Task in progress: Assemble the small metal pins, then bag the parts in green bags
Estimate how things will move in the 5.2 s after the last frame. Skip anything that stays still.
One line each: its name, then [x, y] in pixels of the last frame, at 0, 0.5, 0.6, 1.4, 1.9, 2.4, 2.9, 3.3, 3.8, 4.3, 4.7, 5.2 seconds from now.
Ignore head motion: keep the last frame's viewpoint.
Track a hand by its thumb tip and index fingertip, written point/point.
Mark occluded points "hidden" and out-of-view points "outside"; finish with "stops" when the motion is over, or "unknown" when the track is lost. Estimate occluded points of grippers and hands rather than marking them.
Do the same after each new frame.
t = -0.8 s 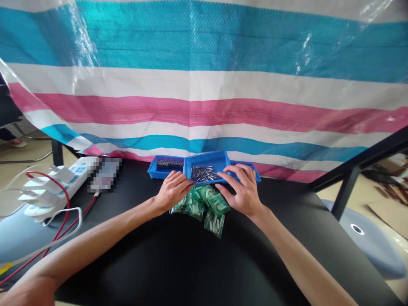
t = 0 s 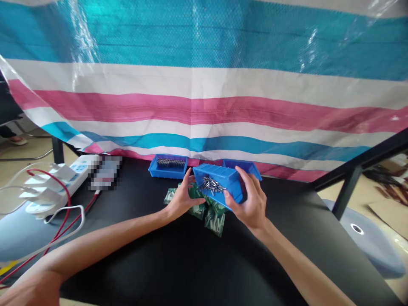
blue plastic bin: [217, 184] [214, 192] [214, 193] [216, 169] [206, 173] stops
bunch of thin metal pins: [212, 185] [200, 196] [199, 197] [207, 210] [208, 210] [200, 203] [193, 203] [198, 205] stops
pile of green bags: [201, 209] [201, 209] [201, 209] [212, 214] [210, 215] [199, 208] [196, 209] [197, 208] stops
left hand: [205, 199]/[191, 168] [207, 204]/[202, 181] [207, 204]/[204, 185] [210, 218]/[217, 198] [201, 221]/[208, 200] [188, 222]/[199, 202] [171, 218]/[183, 202] [181, 226]/[192, 198] [188, 223]/[192, 192] [184, 185]/[186, 175] [192, 178]/[191, 172] [188, 177]/[189, 171]
right hand: [226, 188]/[237, 166] [218, 208]/[222, 186] [219, 215]/[223, 194] [229, 159]/[231, 157] [222, 195]/[218, 182] [209, 216]/[206, 196] [219, 219]/[214, 200] [209, 225]/[211, 195] [207, 220]/[210, 194] [224, 184]/[227, 169] [221, 179]/[220, 173] [219, 181]/[216, 177]

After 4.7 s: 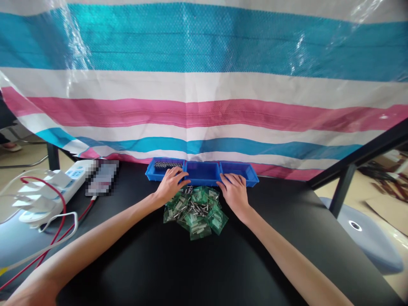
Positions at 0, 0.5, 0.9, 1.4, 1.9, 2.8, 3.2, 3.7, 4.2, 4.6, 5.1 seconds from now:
blue plastic bin: [165, 169] [165, 169] [165, 170] [168, 177] [215, 187] [208, 196] [211, 197] [222, 191] [185, 176] [162, 170] [167, 170]
bunch of metal sleeves: [168, 165] [168, 165] [167, 167] [171, 171] [212, 195] [200, 198] [198, 206] stops
small metal sleeve: hidden hidden hidden hidden hidden hidden hidden [228, 302] [228, 302] [227, 294] [215, 206]
left hand: [190, 181]/[189, 175] [186, 180]/[187, 174] [169, 179]/[172, 179] [174, 188]/[180, 189] [214, 204]/[206, 180] [208, 209]/[191, 177] [206, 208]/[194, 178] [199, 206]/[193, 178] [176, 189]/[177, 189] [157, 178]/[158, 178] [173, 180]/[175, 167]
right hand: [219, 181]/[218, 175] [217, 183]/[214, 179] [217, 182]/[214, 179] [204, 182]/[204, 172] [230, 182]/[232, 168] [214, 207]/[216, 181] [214, 214]/[210, 193] [231, 201]/[240, 176] [236, 194]/[228, 183] [225, 301]/[225, 292] [217, 200]/[217, 199]

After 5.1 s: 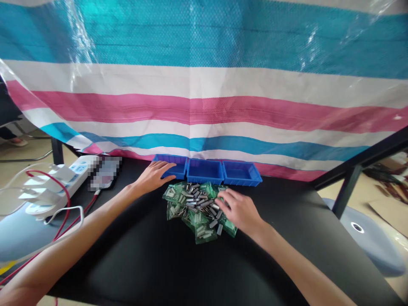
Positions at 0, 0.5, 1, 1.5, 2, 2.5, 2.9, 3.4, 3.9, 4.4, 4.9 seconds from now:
left hand: [175, 177]/[177, 165] [189, 178]/[191, 166] [189, 179]/[191, 167] [187, 197]/[193, 182] [188, 212]/[196, 199] [182, 207]/[189, 202] [175, 223]/[183, 192] [188, 223]/[193, 194] [193, 235]/[197, 204] [175, 175]/[178, 171] [175, 175]/[178, 173]
right hand: [219, 198]/[219, 197] [219, 179]/[222, 172] [220, 180]/[223, 172] [217, 210]/[215, 188] [206, 212]/[206, 191] [209, 204]/[209, 204] [221, 224]/[221, 198] [210, 217]/[213, 193] [204, 225]/[204, 198] [210, 178]/[211, 181] [209, 179]/[208, 177]

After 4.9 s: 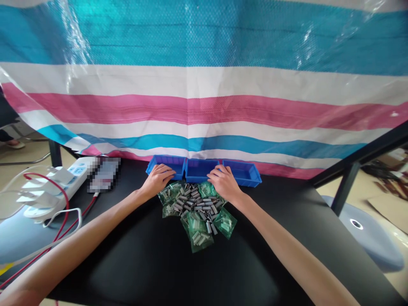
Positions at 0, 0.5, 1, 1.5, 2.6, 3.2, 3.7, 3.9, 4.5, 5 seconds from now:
small green bag: [206, 190] [206, 190] [206, 190] [206, 190] [205, 188] [206, 188] [202, 182] stops
left hand: [174, 175]/[177, 174] [188, 179]/[190, 164] [188, 178]/[190, 163] [192, 237]/[198, 202] [197, 231]/[201, 195] [183, 188]/[187, 187] [198, 183]/[194, 186] [196, 181]/[192, 187] [197, 183]/[191, 189] [197, 184]/[191, 190]
right hand: [208, 179]/[207, 177] [224, 179]/[222, 171] [221, 181]/[221, 170] [208, 239]/[208, 202] [212, 188]/[214, 190] [213, 188]/[214, 193] [211, 181]/[211, 182] [208, 183]/[208, 184] [208, 184]/[208, 189] [208, 185]/[207, 185]

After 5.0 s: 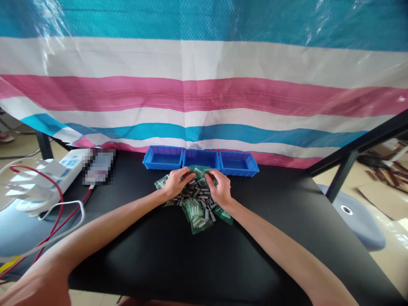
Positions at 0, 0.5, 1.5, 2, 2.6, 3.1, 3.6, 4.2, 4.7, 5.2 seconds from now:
left hand: [194, 175]/[189, 181] [193, 176]/[191, 160] [188, 172]/[191, 167] [191, 174]/[190, 166] [190, 175]/[190, 168] [190, 175]/[191, 167] [190, 175]/[191, 166] [191, 175]/[193, 161] stops
right hand: [206, 176]/[205, 176] [208, 176]/[210, 165] [209, 177]/[204, 170] [209, 177]/[205, 171] [209, 177]/[205, 171] [209, 176]/[211, 163] stops

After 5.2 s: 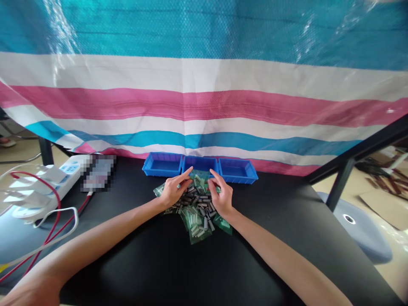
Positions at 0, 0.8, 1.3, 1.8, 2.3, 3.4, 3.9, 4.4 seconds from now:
left hand: [190, 181]/[193, 168] [188, 181]/[192, 168] [187, 181]/[192, 168] [191, 182]/[196, 177] [194, 184]/[187, 188] [195, 185]/[192, 184] [193, 184]/[192, 180] [193, 184]/[193, 181]
right hand: [210, 182]/[209, 170] [211, 182]/[209, 172] [212, 183]/[206, 175] [209, 184]/[204, 179] [207, 184]/[206, 184] stops

